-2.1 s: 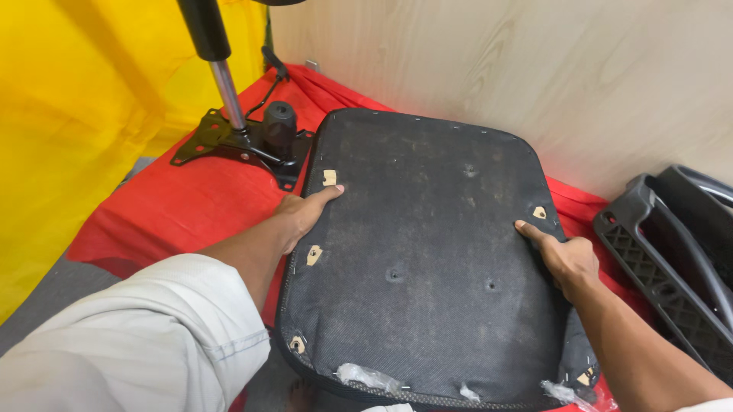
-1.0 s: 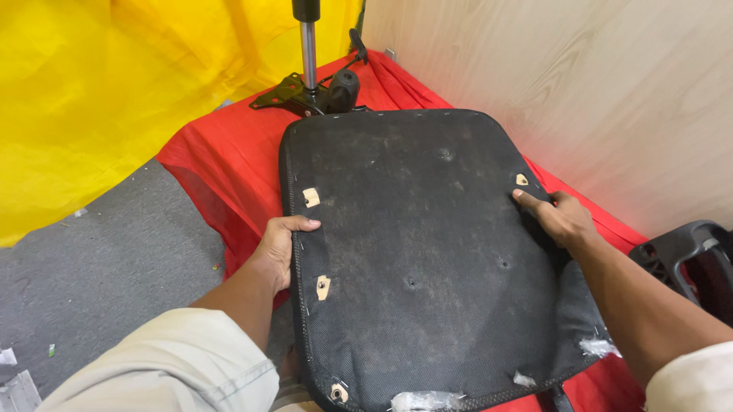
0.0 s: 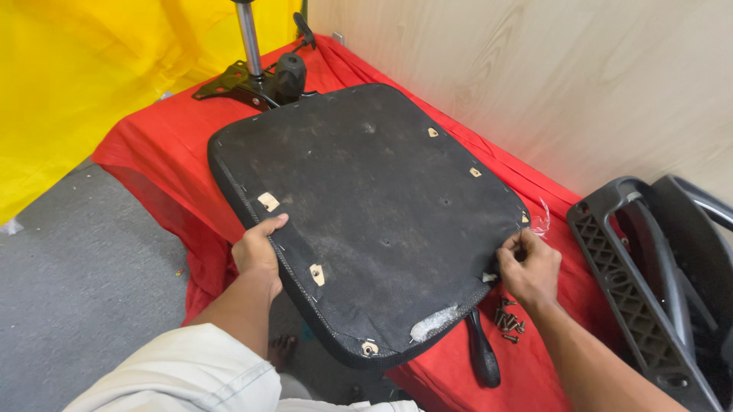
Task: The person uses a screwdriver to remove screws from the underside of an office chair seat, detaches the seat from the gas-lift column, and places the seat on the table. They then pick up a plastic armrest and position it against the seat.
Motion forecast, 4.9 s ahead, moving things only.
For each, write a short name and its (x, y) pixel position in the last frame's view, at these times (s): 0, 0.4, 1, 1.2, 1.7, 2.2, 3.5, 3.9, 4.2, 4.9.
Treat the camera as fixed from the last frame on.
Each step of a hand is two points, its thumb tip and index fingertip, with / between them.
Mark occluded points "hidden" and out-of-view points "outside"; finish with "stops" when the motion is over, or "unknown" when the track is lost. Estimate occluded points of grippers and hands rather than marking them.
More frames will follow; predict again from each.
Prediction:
black padded chair seat: (366, 215) (377, 218) (372, 217) (372, 215) (383, 220) (379, 218) (371, 215) (367, 214) (378, 221) (376, 209)
black-handled screwdriver: (482, 349) (482, 349) (498, 365) (505, 358) (545, 367) (558, 355) (520, 282) (525, 289) (530, 255) (451, 223)
left hand: (277, 215)/(279, 222) (282, 209)/(276, 237) (302, 219)/(293, 239) (307, 220)/(289, 241) (300, 212)/(289, 237) (304, 205)/(284, 236) (301, 216)/(279, 240) (291, 213)/(262, 240) (311, 215)/(250, 189) (399, 249)/(375, 204)
right hand: (505, 249)/(507, 250) (503, 261)/(510, 260) (484, 310)/(506, 291) (476, 315)/(500, 291) (497, 315)/(505, 326) (520, 317)/(523, 331) (482, 233)/(497, 249) (480, 237)/(503, 260) (518, 226)/(528, 216) (454, 235)/(449, 214)

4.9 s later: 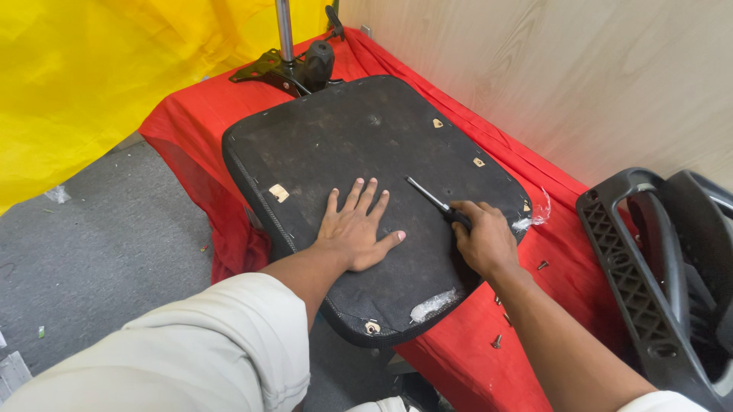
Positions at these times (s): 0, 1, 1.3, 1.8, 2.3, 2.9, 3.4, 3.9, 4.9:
black-handled screwdriver: (452, 213) (444, 202) (445, 201) (429, 199) stops
black plastic loop armrest: (703, 229) (703, 229) (703, 229) (703, 229) (703, 229) outside outside outside (584, 172)
left hand: (402, 235)/(383, 192) (398, 233)/(378, 190) (399, 234)/(378, 189) (431, 233)/(408, 189) (564, 238)/(545, 192) (688, 252)/(681, 210) (685, 260)/(691, 220) (700, 223)/(645, 178) (419, 121)/(436, 165)
right hand: (457, 227)/(454, 206) (442, 213)/(446, 198) (441, 215)/(447, 196) (499, 220)/(511, 197) (674, 235)/(700, 214) outside outside outside (506, 253)/(558, 235)

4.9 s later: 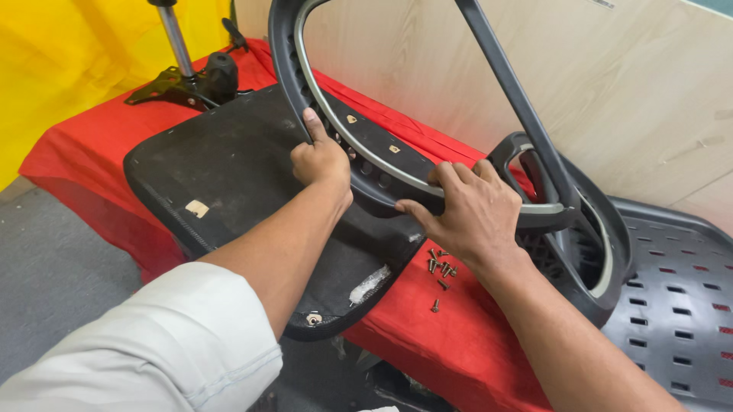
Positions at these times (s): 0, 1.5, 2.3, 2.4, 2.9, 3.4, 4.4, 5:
black plastic loop armrest: (418, 120) (210, 206) (197, 258) (197, 265) (206, 283) (203, 287) (208, 287) (209, 285)
left hand: (308, 106)/(338, 146) (84, 258)/(134, 281) (133, 286)/(113, 329) (136, 272)/(119, 310) (190, 221)/(180, 264) (196, 230)/(198, 259) (201, 231)/(210, 250) (198, 229)/(204, 256)
right hand: (398, 208)/(436, 184) (241, 160)/(273, 189) (176, 260)/(230, 242) (193, 268)/(237, 248) (228, 312)/(252, 281) (240, 328)/(257, 267) (257, 336)/(263, 282) (256, 335)/(266, 280)

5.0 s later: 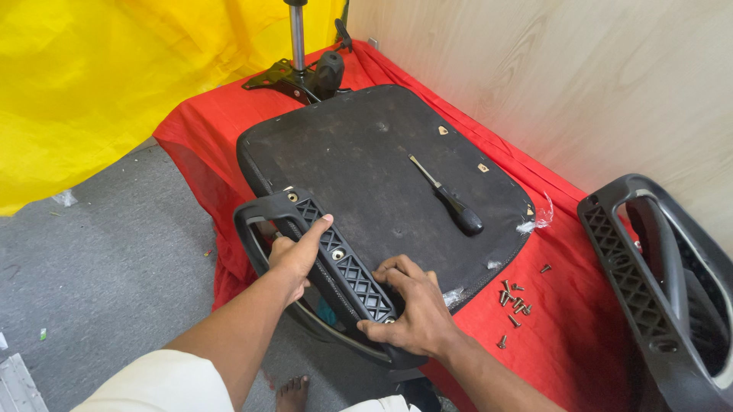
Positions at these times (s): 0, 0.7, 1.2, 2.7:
right hand: (367, 332)/(378, 280) (381, 377)/(373, 275) (377, 373)/(370, 276) (386, 362)/(371, 275)

